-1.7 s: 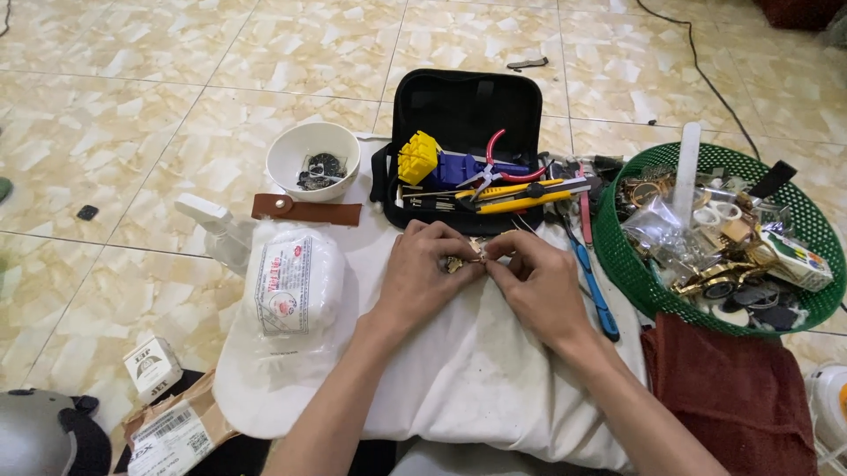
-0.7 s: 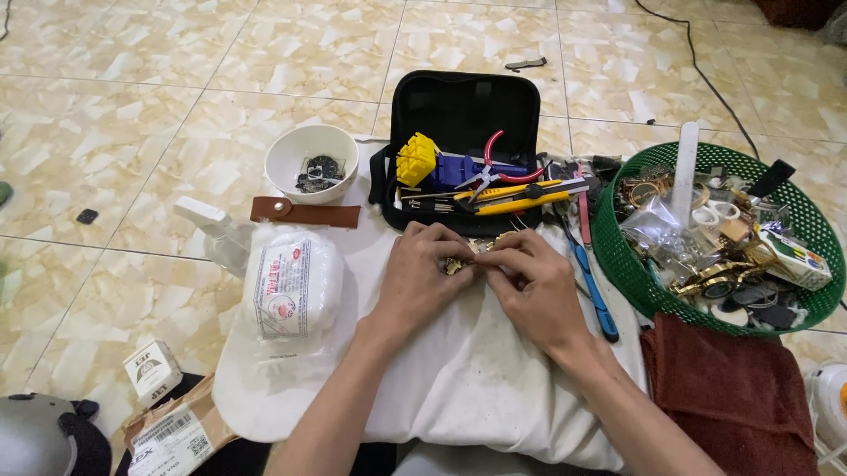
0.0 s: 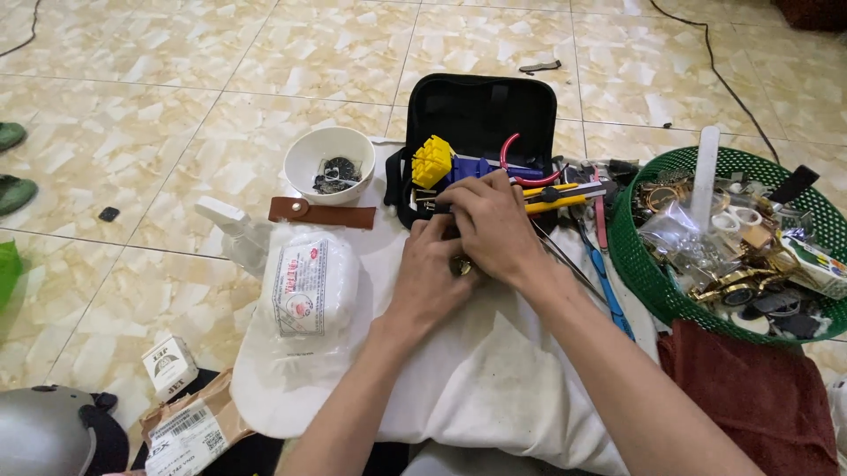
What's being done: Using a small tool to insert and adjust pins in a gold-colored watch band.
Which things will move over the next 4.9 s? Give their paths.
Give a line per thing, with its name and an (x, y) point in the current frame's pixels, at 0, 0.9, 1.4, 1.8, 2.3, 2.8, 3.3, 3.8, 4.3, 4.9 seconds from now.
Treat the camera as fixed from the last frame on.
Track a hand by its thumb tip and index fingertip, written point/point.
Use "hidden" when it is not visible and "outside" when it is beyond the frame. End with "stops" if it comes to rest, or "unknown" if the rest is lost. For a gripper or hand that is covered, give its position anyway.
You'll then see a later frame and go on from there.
gold watch with link band: (462, 266) (475, 257) (458, 263) (488, 251) (499, 249) (491, 249) (495, 250) stops
small watchmaker's hammer: hidden (429, 208) (428, 207) (471, 137) (540, 147) (517, 252) (526, 255) (523, 247) stops
right hand: (457, 207)/(441, 205) (442, 206)/(437, 201) (444, 200)/(444, 199) (464, 153)/(464, 144) (548, 167)/(539, 168) (514, 257)/(500, 254) (531, 254)/(522, 249) (535, 246)/(518, 242) (544, 248)/(522, 239) (545, 248)/(522, 241)

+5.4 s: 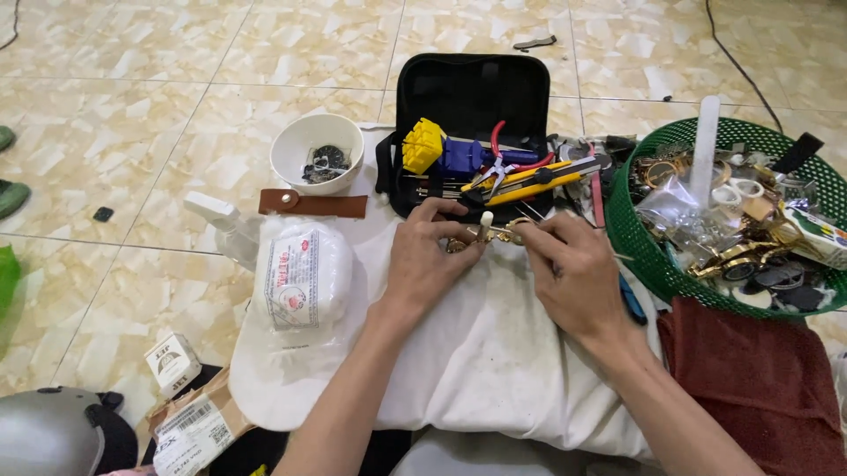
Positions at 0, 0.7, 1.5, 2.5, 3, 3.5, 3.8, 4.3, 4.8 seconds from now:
right hand: (530, 235)/(513, 235) (530, 231)/(513, 233) (530, 231)/(512, 235) (535, 230)/(513, 230) (530, 236)/(513, 239) (540, 231)/(513, 229) (532, 240)/(512, 234) (528, 230)/(517, 224) (537, 230)/(524, 222)

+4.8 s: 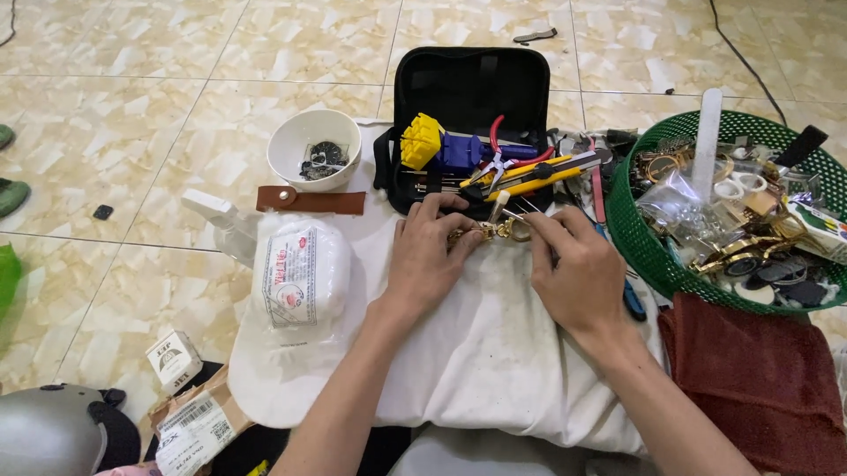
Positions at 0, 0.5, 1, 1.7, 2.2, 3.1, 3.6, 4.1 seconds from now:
small watchmaker's hammer: (523, 218) (517, 237) (524, 223) (530, 227) (500, 258) (516, 279) stops
metal tweezers: (531, 208) (531, 208) (531, 208) (531, 208) (531, 208) (548, 221) (558, 222) (511, 236)
left hand: (484, 235)/(479, 236) (472, 223)/(474, 230) (467, 219)/(473, 226) (467, 220)/(474, 229) (476, 220)/(476, 230) (467, 215)/(475, 221) stops
right hand: (538, 227)/(524, 219) (527, 241)/(520, 238) (538, 229)/(525, 226) (527, 232)/(527, 230) (488, 246)/(487, 225) (553, 231)/(556, 216) (550, 219)/(553, 214) (513, 241)/(506, 224)

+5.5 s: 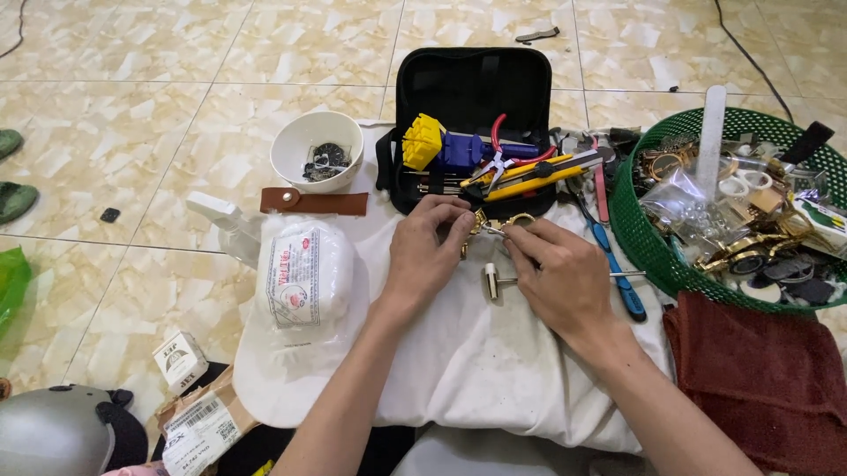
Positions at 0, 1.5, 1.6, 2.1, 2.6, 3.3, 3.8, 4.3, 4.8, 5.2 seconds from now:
left hand: (470, 213)/(476, 219) (472, 225)/(481, 224) (472, 226)/(481, 226) (476, 227)/(480, 224) (483, 229)/(478, 227) (485, 232)/(475, 230) (485, 230)/(475, 233) (486, 232)/(475, 240) stops
right hand: (508, 233)/(501, 233) (509, 243)/(509, 245) (509, 242)/(510, 244) (508, 239)/(505, 243) (509, 239)/(504, 239) (512, 237)/(508, 235) (513, 238)/(511, 239) (512, 242)/(513, 237) (511, 249)/(513, 244) (512, 248)/(514, 247)

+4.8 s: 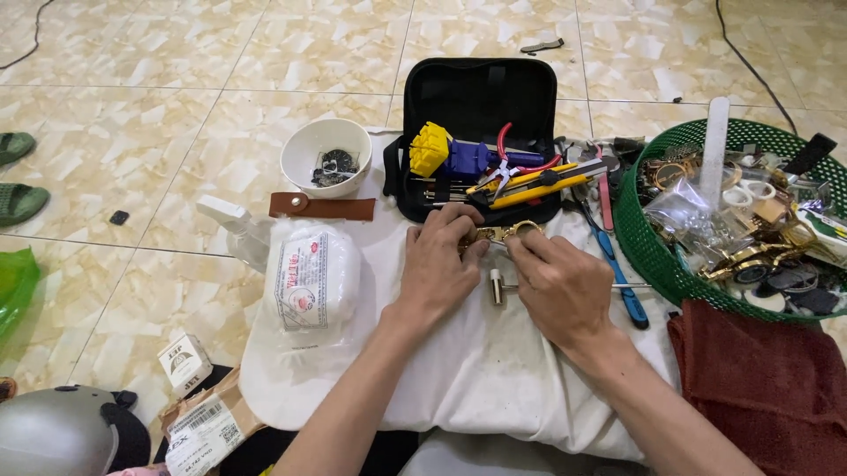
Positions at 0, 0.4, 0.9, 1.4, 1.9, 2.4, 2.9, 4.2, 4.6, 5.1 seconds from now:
yellow and black utility knife: (545, 186) (545, 186) (545, 186) (545, 186) (545, 186) (545, 186) (545, 186) (535, 180) (530, 178) (535, 187)
left hand: (488, 247)/(478, 251) (490, 246)/(479, 254) (490, 247)/(480, 252) (491, 238)/(483, 245) (497, 258)/(486, 255) (491, 241)/(491, 235) (488, 237)/(487, 222) (472, 229)/(474, 222) (467, 226)/(468, 215) (468, 224)/(470, 210)
right hand: (514, 257)/(516, 253) (516, 256)/(518, 256) (516, 256)/(518, 259) (523, 245)/(519, 239) (503, 245)/(488, 230) (507, 234)/(499, 231) (504, 246)/(495, 216) (515, 198)/(497, 167) (503, 181)/(485, 170) (513, 179)/(506, 146)

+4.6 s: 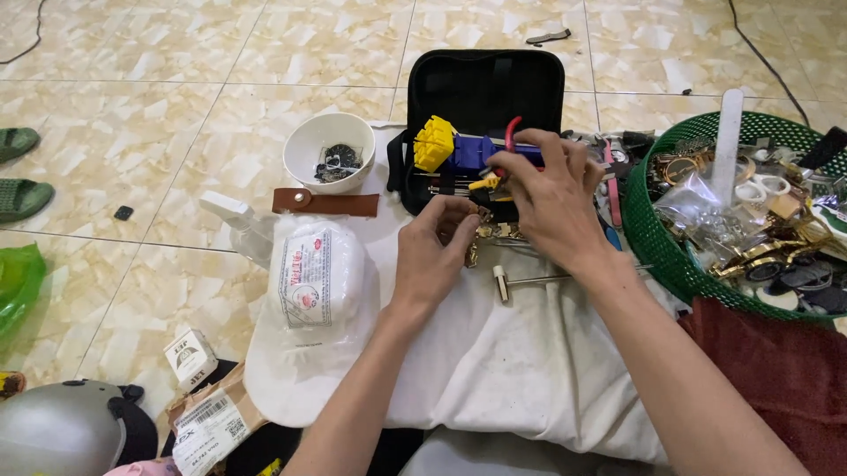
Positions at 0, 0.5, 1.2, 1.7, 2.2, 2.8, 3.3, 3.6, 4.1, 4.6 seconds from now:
red-handled pliers: (510, 153) (528, 161) (507, 206) (520, 217) (543, 235) (546, 233) (568, 208) (516, 211) (490, 197) (478, 201)
short gold band piece: (482, 213) (478, 212) (479, 211) (473, 207) (460, 201) (438, 192) (471, 199) (455, 193) (459, 204) (431, 195)
left hand: (474, 221)/(475, 210) (474, 219)/(477, 205) (475, 218)/(474, 206) (472, 217)/(470, 208) (460, 210)/(458, 203) (440, 199)/(435, 193) (472, 211)/(468, 202) (454, 201)/(450, 196) (456, 213)/(458, 207) (433, 201)/(430, 196)
right hand: (512, 175)/(493, 164) (524, 174)/(516, 139) (498, 223)/(502, 201) (513, 224)/(516, 204) (527, 232)/(531, 211) (540, 233)/(540, 211) (560, 209)/(561, 186) (512, 213)/(502, 191) (491, 221)/(476, 203) (551, 267)/(551, 258)

